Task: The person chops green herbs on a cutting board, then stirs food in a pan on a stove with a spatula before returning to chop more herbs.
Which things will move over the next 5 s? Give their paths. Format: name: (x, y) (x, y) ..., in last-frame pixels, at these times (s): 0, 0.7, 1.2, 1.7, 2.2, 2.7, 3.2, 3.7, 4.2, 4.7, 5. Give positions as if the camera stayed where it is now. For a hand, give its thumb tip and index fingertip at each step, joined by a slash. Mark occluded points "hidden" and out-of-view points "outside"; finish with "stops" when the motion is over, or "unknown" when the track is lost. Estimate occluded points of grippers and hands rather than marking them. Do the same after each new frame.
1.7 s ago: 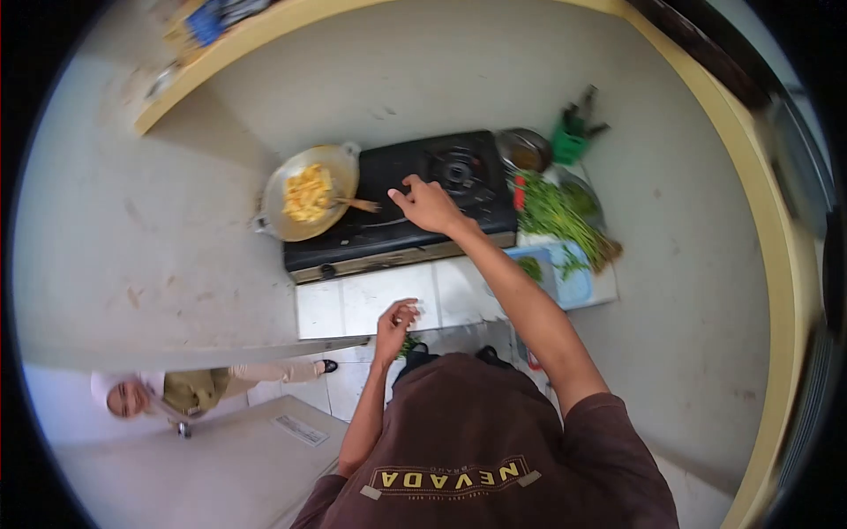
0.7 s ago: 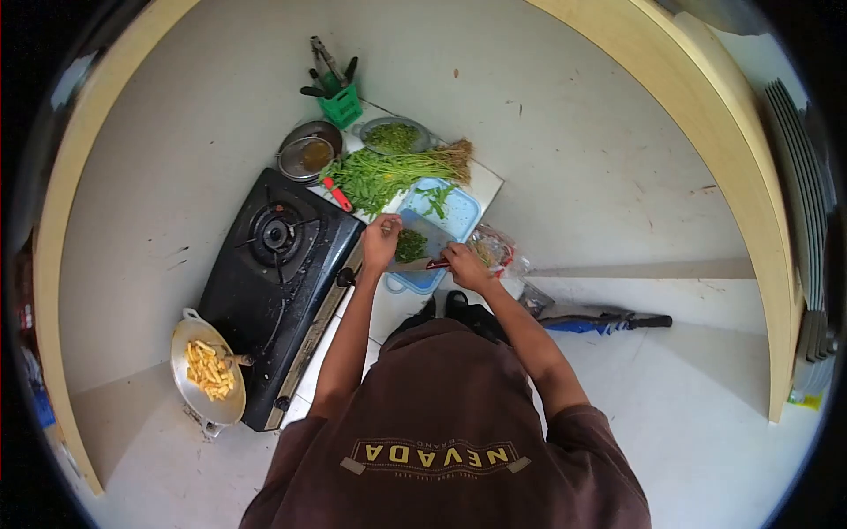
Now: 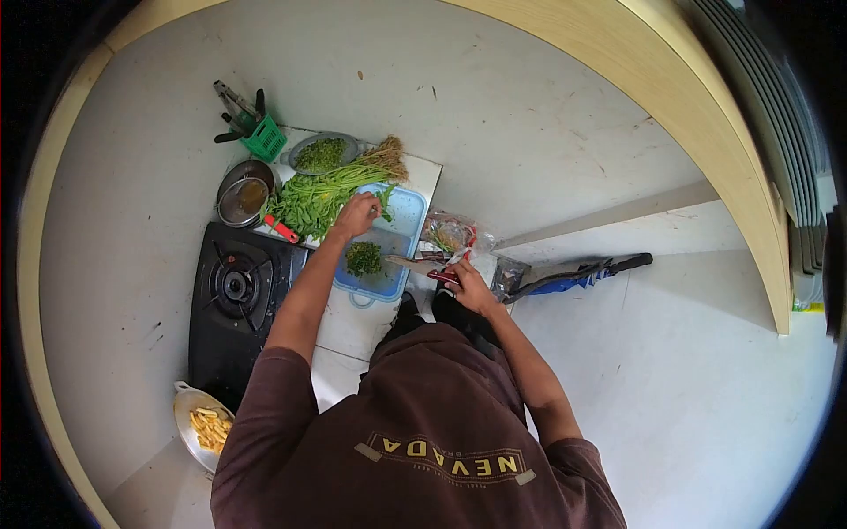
red-handled kitchen knife: (423, 268) (439, 261) (419, 192) (390, 187) (398, 192) (394, 274) (372, 265) (400, 277) (397, 286) stops
small bunch of green herb sprigs: (381, 204) (379, 201) (377, 219) (384, 231) (392, 236) (337, 262) (340, 282) (366, 283) stops
left hand: (373, 214)/(377, 213) (390, 216)/(393, 208) (384, 214)/(384, 213) (390, 226)/(392, 229) (401, 232)/(402, 234) (336, 250)/(338, 248) (344, 273)/(344, 271) (370, 283)/(370, 281) stops
right hand: (450, 284)/(448, 272) (455, 279)/(457, 269) (417, 222)/(422, 224) (394, 225)/(393, 219) (404, 226)/(405, 223) (417, 278)/(418, 267) (391, 269)/(395, 259) (416, 289)/(421, 278) (413, 299)/(422, 290) stops

